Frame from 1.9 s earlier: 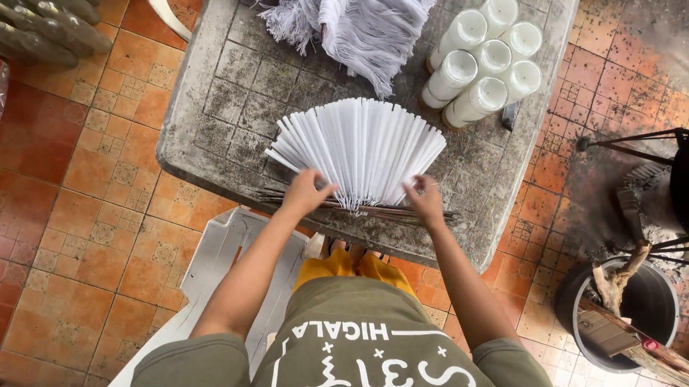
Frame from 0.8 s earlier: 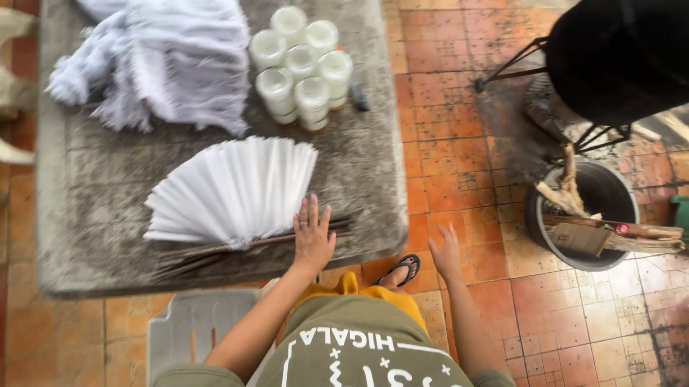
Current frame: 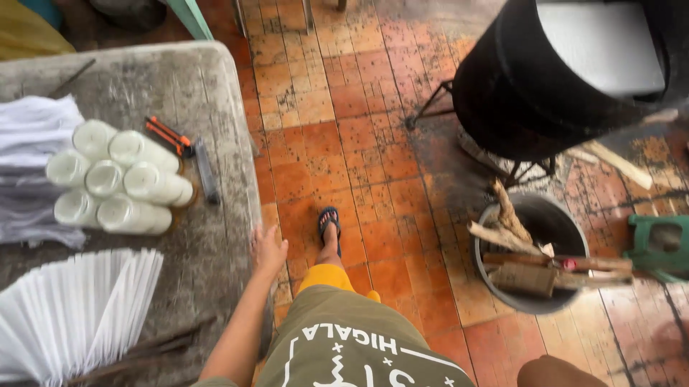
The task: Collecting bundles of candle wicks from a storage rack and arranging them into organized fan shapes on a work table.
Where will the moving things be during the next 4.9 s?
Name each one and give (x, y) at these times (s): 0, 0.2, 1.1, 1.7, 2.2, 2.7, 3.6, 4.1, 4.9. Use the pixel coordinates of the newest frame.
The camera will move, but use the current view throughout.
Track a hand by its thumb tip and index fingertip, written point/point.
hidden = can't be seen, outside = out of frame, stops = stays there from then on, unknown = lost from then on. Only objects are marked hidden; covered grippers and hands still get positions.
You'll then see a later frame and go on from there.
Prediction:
left hand: (284, 239)/(275, 226) (291, 186)/(283, 176) outside outside outside outside outside outside outside

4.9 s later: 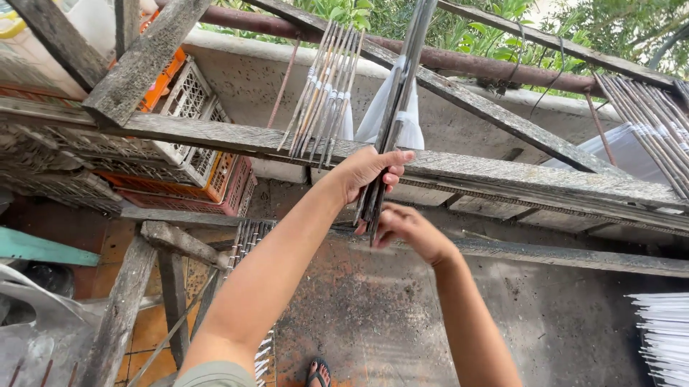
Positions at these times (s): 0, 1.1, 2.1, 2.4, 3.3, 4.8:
bundle of white candle wicks on sticks: (395, 116) outside outside outside hidden hidden
right hand: (377, 212)/(363, 218) outside unknown

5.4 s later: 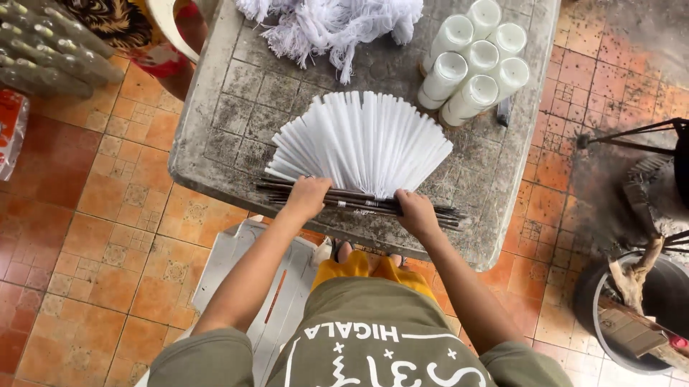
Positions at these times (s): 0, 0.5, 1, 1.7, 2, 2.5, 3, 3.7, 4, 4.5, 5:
bundle of white candle wicks on sticks: (361, 154) (366, 165) (367, 167) (360, 162) (362, 161) (363, 160) (362, 160) (347, 158) (331, 152) stops
left hand: (322, 204)/(332, 184) (321, 215)/(324, 197) (360, 174)/(326, 146) (378, 187)/(362, 155) (345, 221)/(362, 181) (351, 215)/(362, 182) (351, 214)/(362, 181) (443, 214)/(438, 186) (428, 186)/(411, 172) (618, 173)/(613, 172) outside
right hand: (399, 217)/(399, 200) (395, 229)/(395, 209) (441, 174)/(455, 199) (408, 165)/(440, 170) (383, 232)/(405, 200) (402, 196)/(426, 197) (414, 164)/(447, 168) (524, 265)/(531, 264) outside (597, 340)/(590, 342) (652, 243)/(645, 250)

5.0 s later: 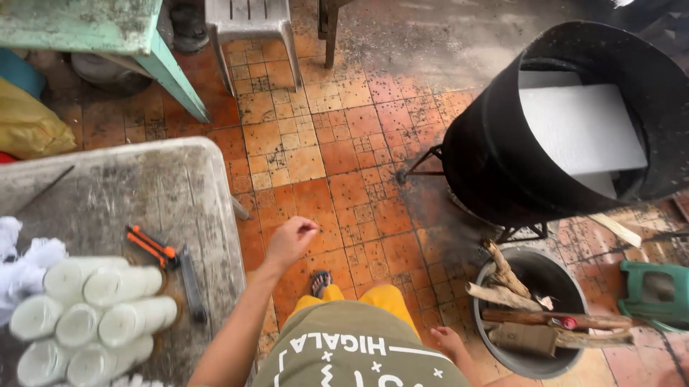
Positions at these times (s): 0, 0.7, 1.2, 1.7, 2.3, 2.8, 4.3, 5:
left hand: (315, 231)/(317, 230) (371, 21)/(379, 21) outside outside outside outside outside outside
right hand: (432, 329)/(436, 331) (443, 116)/(446, 115) outside outside outside outside outside outside

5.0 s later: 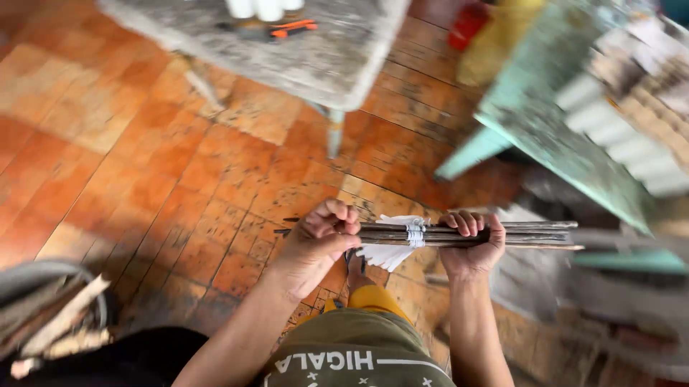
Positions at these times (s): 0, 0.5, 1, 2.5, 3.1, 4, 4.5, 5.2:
bundle of white candle wicks on sticks: (407, 236) (248, 109) (48, 54) outside outside outside outside outside
left hand: (357, 241)/(343, 218) (182, 106)/(169, 106) outside outside outside outside outside outside
right hand: (495, 217)/(484, 230) (305, 53)/(311, 72) outside/(124, 12) outside outside outside outside outside

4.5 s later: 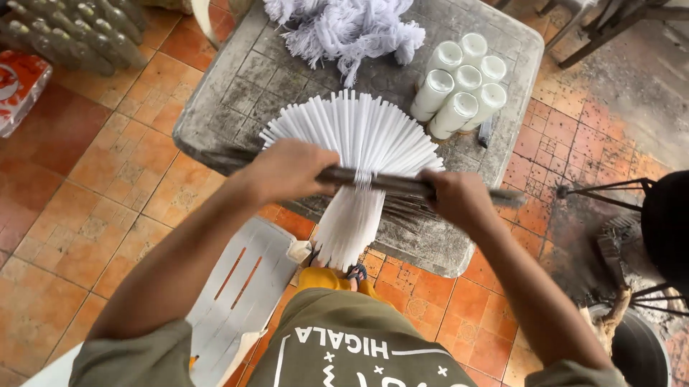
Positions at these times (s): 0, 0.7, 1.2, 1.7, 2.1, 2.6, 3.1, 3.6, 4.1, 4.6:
bundle of white candle wicks on sticks: (355, 204) (353, 143) (350, 139) (350, 144) (351, 139) (350, 141) (347, 135) (348, 139) (358, 143) (362, 148)
left hand: (331, 191)/(329, 174) (325, 169)/(329, 165) (317, 176)/(320, 165) (314, 174)/(317, 165) (293, 130)/(281, 144) (286, 117)/(269, 113) (303, 113)/(294, 96) (345, 158)/(334, 140) (351, 165)/(338, 144) (351, 169)/(338, 147)
right hand: (424, 193)/(425, 186) (396, 200)/(397, 187) (386, 197)/(392, 185) (383, 200)/(383, 177) (412, 157)/(427, 167) (414, 144)/(434, 169) (395, 146)/(425, 149) (379, 138)/(394, 128) (372, 176)/(385, 153) (378, 202)/(401, 174)

